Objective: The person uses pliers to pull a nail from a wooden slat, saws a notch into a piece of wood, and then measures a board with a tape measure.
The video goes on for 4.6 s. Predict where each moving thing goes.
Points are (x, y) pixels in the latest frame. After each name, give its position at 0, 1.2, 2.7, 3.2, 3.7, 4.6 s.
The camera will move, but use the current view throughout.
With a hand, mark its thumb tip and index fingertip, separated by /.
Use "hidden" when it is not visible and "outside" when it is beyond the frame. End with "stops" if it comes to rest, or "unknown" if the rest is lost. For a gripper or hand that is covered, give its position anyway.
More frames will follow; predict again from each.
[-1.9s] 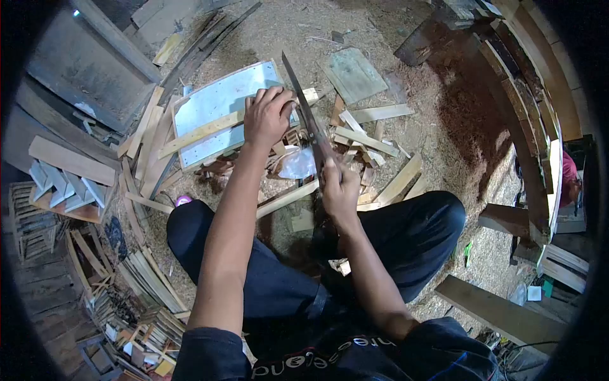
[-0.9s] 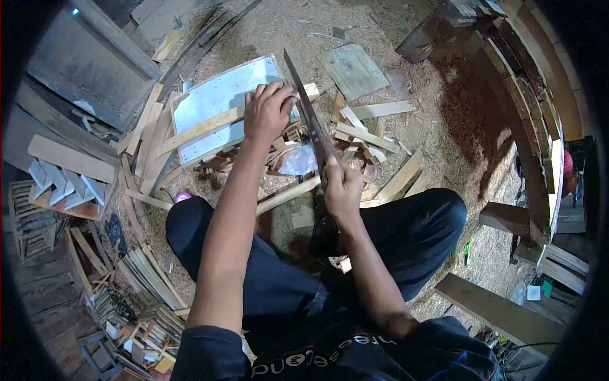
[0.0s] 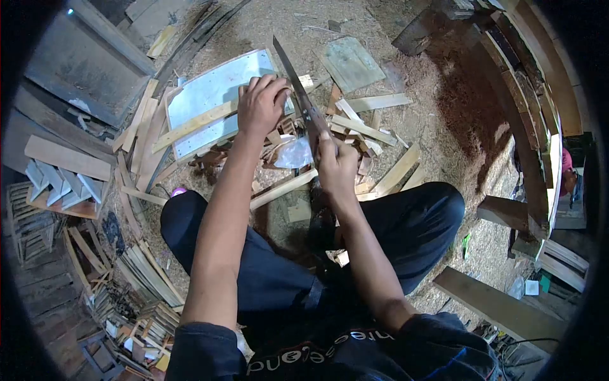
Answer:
right hand: (324, 137)/(317, 159) (320, 138)/(315, 156) (323, 152)/(315, 165) (322, 137)/(313, 153) (326, 146)/(319, 164) (323, 127)/(318, 153)

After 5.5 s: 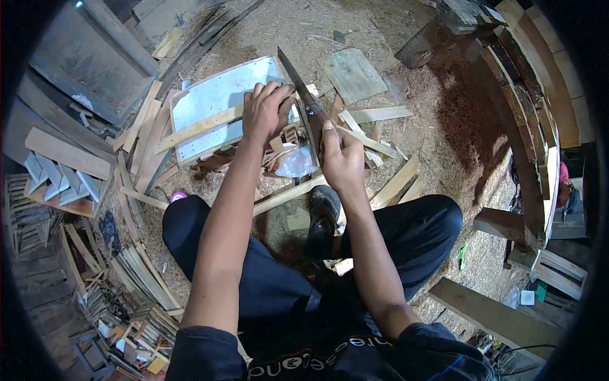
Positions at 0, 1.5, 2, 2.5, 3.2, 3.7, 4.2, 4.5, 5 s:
hand saw with wooden handle: (306, 97) (310, 107) (307, 106) (312, 121) (305, 98) (306, 99) (311, 116) (303, 95) (301, 91)
right hand: (326, 123)/(322, 142) (329, 136)/(324, 159) (324, 135)/(319, 155) (330, 158)/(325, 179) (323, 127)/(316, 148) (325, 129)/(319, 149) (329, 149)/(326, 163) (322, 122)/(318, 144) (318, 123)/(314, 145)

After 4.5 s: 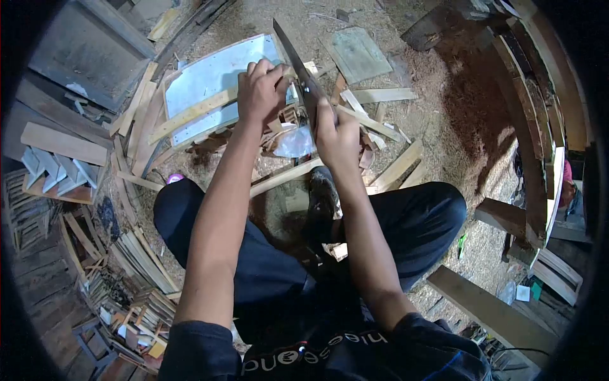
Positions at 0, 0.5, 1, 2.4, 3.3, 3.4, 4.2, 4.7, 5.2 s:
hand saw with wooden handle: (302, 72) (299, 69) (320, 112) (310, 97) (315, 107) (305, 80) (300, 68) (316, 112) (299, 64)
right hand: (322, 101)/(317, 125) (318, 102)/(313, 125) (352, 166)/(342, 191) (332, 136)/(323, 161) (340, 155)/(327, 177) (320, 111)/(314, 134) (313, 106)/(307, 126) (342, 171)/(330, 187) (313, 88)/(313, 112)

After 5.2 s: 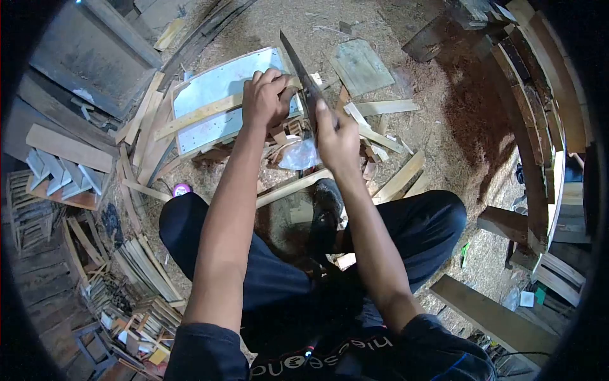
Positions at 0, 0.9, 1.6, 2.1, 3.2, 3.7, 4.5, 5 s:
hand saw with wooden handle: (304, 79) (313, 91) (314, 118) (318, 123) (302, 81) (306, 84) (308, 88) (301, 92)
right hand: (318, 103)/(318, 126) (335, 135)/(327, 154) (330, 178)/(323, 192) (338, 177)/(330, 197) (321, 114)/(316, 140) (320, 117)/(316, 141) (322, 126)/(313, 148) (317, 132)/(312, 158)

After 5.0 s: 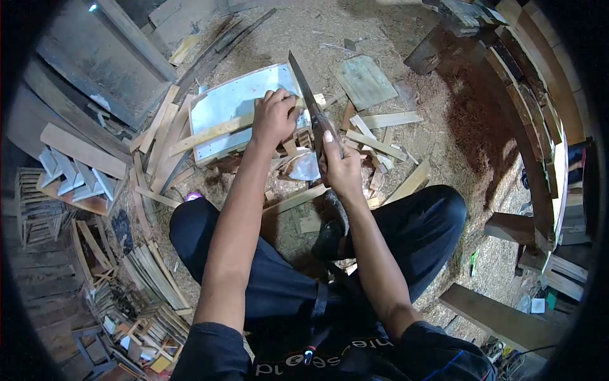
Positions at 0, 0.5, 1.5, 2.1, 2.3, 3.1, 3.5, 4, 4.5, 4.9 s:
hand saw with wooden handle: (310, 101) (315, 107) (320, 120) (323, 122) (316, 104) (312, 95) (314, 96) (315, 97) (323, 115) (316, 104)
long pale wooden slat: (245, 121) (249, 115) (249, 111) (250, 116) (249, 113) stops
left hand: (299, 108)/(295, 101) (294, 90)/(286, 93) (289, 82)/(281, 89) (289, 87)/(283, 92) (287, 88)/(281, 92) (290, 86)/(282, 90) (302, 104)/(297, 93) stops
right hand: (325, 137)/(321, 161) (320, 143)/(318, 165) (334, 164)/(331, 186) (337, 164)/(335, 187) (328, 132)/(326, 156) (323, 122)/(320, 145) (327, 125)/(324, 148) (330, 127)/(329, 152) (341, 153)/(332, 168) (331, 134)/(326, 150)

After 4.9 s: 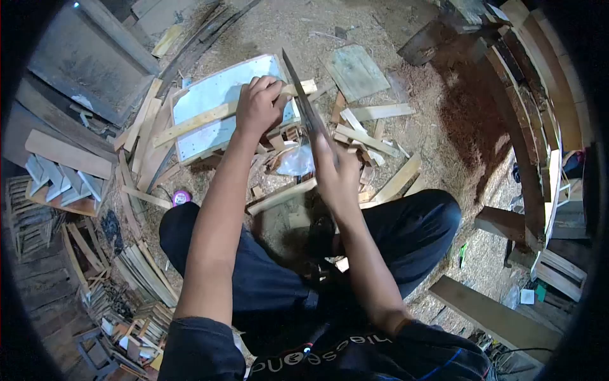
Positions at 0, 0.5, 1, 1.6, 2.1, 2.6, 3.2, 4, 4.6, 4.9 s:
hand saw with wooden handle: (305, 105) (307, 111) (314, 127) (306, 99) (299, 88) (308, 104) (314, 119) (300, 90) (306, 98) (313, 108)
right hand: (321, 139)/(316, 154) (326, 152)/(318, 165) (338, 173)/(327, 172) (318, 125)/(316, 150) (313, 114)/(310, 130) (327, 131)/(320, 145) (334, 150)/(327, 171) (305, 130)/(309, 134) (320, 133)/(323, 142) (329, 141)/(332, 155)

